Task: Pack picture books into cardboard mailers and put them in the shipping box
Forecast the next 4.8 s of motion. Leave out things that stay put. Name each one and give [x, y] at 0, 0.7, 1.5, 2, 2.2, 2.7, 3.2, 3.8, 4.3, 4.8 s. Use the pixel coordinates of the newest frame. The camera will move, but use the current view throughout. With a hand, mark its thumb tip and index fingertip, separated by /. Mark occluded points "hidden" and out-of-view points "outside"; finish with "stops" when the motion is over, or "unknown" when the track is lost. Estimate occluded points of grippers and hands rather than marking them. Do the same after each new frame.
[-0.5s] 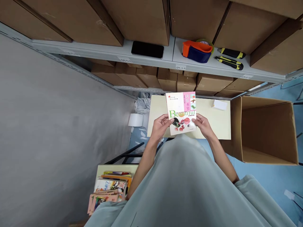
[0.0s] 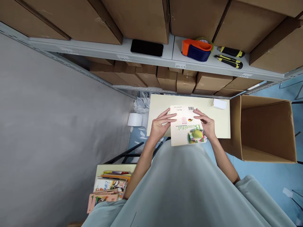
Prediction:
picture book with fruit cover: [187, 125] [185, 114] [186, 109] [186, 120] [187, 119] [182, 117] [175, 111] [160, 109] [158, 104] [158, 104]
left hand: [174, 121]/[176, 122] [175, 120]/[173, 115] [184, 121]/[184, 120] [167, 115]/[166, 119] [172, 121]/[176, 118] [172, 122]/[171, 120] [172, 124]/[174, 119] [151, 114]/[152, 109] [150, 109]/[151, 105] [148, 122]/[148, 122]
right hand: [194, 121]/[194, 118] [195, 119]/[195, 112] [179, 118]/[181, 108] [193, 118]/[187, 118] [194, 119]/[189, 118] [188, 117]/[186, 112] [169, 117]/[170, 114] [160, 105]/[162, 105] [164, 106]/[164, 104] [184, 123]/[186, 123]

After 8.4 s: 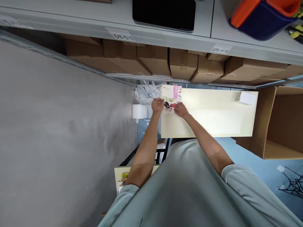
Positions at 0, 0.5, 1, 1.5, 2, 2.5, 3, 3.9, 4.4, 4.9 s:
picture book with fruit cover: [172, 99] [189, 96] [229, 117] [227, 120] [226, 119] [227, 119] [233, 119] [216, 117] stops
translucent white wrapping sheet: [201, 122] [201, 122] [201, 122] [201, 122] [201, 122] [207, 121] [212, 120] stops
right hand: [175, 109]/[174, 107] [189, 101]/[190, 99] [236, 120]/[233, 120] [234, 122]/[232, 121] [236, 120]/[234, 120] [236, 120]/[236, 120] [242, 118]/[242, 120] [225, 117]/[224, 117] [222, 117]/[224, 116] [219, 120]/[221, 120]

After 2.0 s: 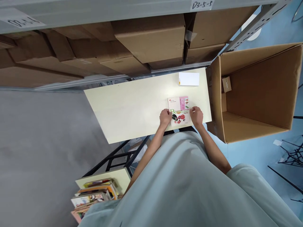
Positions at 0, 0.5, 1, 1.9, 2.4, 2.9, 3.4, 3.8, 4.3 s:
picture book with fruit cover: [179, 111] [180, 110] [183, 110] [165, 112] [164, 112] [157, 116] [141, 118] [144, 118] [150, 118]
translucent white wrapping sheet: [151, 119] [152, 119] [153, 117] [160, 114] [160, 114] [152, 117] [138, 120] [139, 120] [142, 121]
left hand: [170, 113]/[170, 112] [172, 114]/[171, 112] [178, 114]/[177, 109] [156, 115]/[157, 115] [153, 116]/[153, 112] [154, 118]/[155, 113] [134, 121]/[138, 122] [132, 122]/[135, 120] [141, 122]/[142, 119]
right hand: [191, 110]/[191, 110] [190, 109]/[190, 110] [188, 108]/[190, 109] [175, 109]/[176, 109] [170, 110]/[173, 108] [154, 117]/[157, 116] [143, 119]/[146, 117] [152, 116]/[155, 117] [153, 117]/[160, 117]

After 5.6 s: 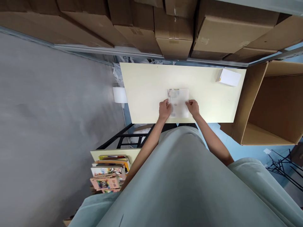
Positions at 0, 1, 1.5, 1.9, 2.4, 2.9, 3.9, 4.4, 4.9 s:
picture book with fruit cover: [178, 103] [207, 108] [188, 107] [185, 105] [197, 102] stops
translucent white wrapping sheet: [177, 104] [205, 109] [188, 108] [185, 106] [192, 103] [195, 104] stops
black and yellow utility knife: hidden hidden hidden hidden outside outside [254, 40] [196, 101] [190, 100]
left hand: [169, 104]/[170, 100] [200, 109]/[199, 104] [185, 112]/[185, 108] [176, 109]/[178, 105] [187, 107]/[188, 105] [195, 84]/[199, 81] [201, 65]/[205, 64] [178, 96]/[181, 95] [179, 92]/[179, 93]
right hand: [186, 102]/[189, 102] [212, 108]/[213, 109] [196, 110]/[194, 110] [191, 105]/[195, 107] [203, 103]/[205, 103] [227, 81]/[224, 79] [250, 52]/[256, 36] [196, 106]/[197, 101] [189, 104]/[191, 98]

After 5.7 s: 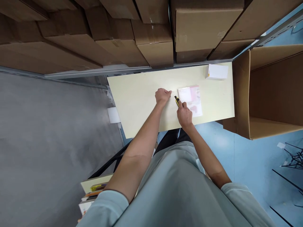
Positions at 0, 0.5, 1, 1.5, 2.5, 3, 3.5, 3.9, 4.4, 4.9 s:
picture book with fruit cover: [190, 102] [190, 102] [190, 102] [190, 102] [192, 100] [198, 103] [198, 104] [176, 111] [157, 116] [154, 94]
translucent white wrapping sheet: [189, 103] [189, 103] [192, 103] [192, 103] [193, 101] [199, 104] [199, 105] [174, 114] [154, 120] [152, 97]
black and yellow utility knife: [178, 103] [183, 123] [194, 125] [250, 0] outside stops
left hand: [171, 93]/[170, 95] [173, 89]/[169, 92] [175, 95]/[175, 96] outside [187, 107]/[183, 103] [197, 111]/[191, 106] [180, 101]/[180, 104] [154, 116]/[154, 115] [134, 128]/[146, 123] [150, 114]/[154, 110]
right hand: [180, 109]/[178, 101] [185, 128]/[182, 121] [195, 129]/[193, 121] [244, 19]/[245, 2] [204, 95]/[203, 94] [201, 102]/[201, 102] [203, 103]/[200, 102] [181, 113]/[181, 107] [158, 119]/[162, 110] [135, 118]/[149, 115]

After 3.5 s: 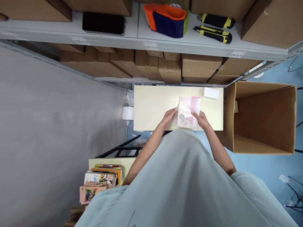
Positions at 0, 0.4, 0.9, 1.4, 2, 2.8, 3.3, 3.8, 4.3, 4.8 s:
picture book with fruit cover: [189, 113] [171, 114] [158, 114] [159, 101] [161, 113] [149, 112] [142, 101] stops
translucent white wrapping sheet: [188, 113] [168, 115] [156, 116] [157, 102] [160, 114] [148, 112] [141, 101] stops
left hand: [176, 109]/[177, 111] [156, 113]/[156, 114] [143, 117]/[150, 118] [154, 112]/[157, 110] [153, 110]/[154, 106] [137, 113]/[139, 108] [134, 102]/[134, 99] [132, 103]/[133, 100] [115, 119]/[120, 118] [103, 172]/[111, 163]
right hand: [191, 112]/[191, 112] [172, 114]/[174, 112] [157, 115]/[162, 112] [146, 111]/[154, 112] [165, 113]/[170, 115] [151, 108]/[154, 110] [143, 96]/[150, 98] unknown

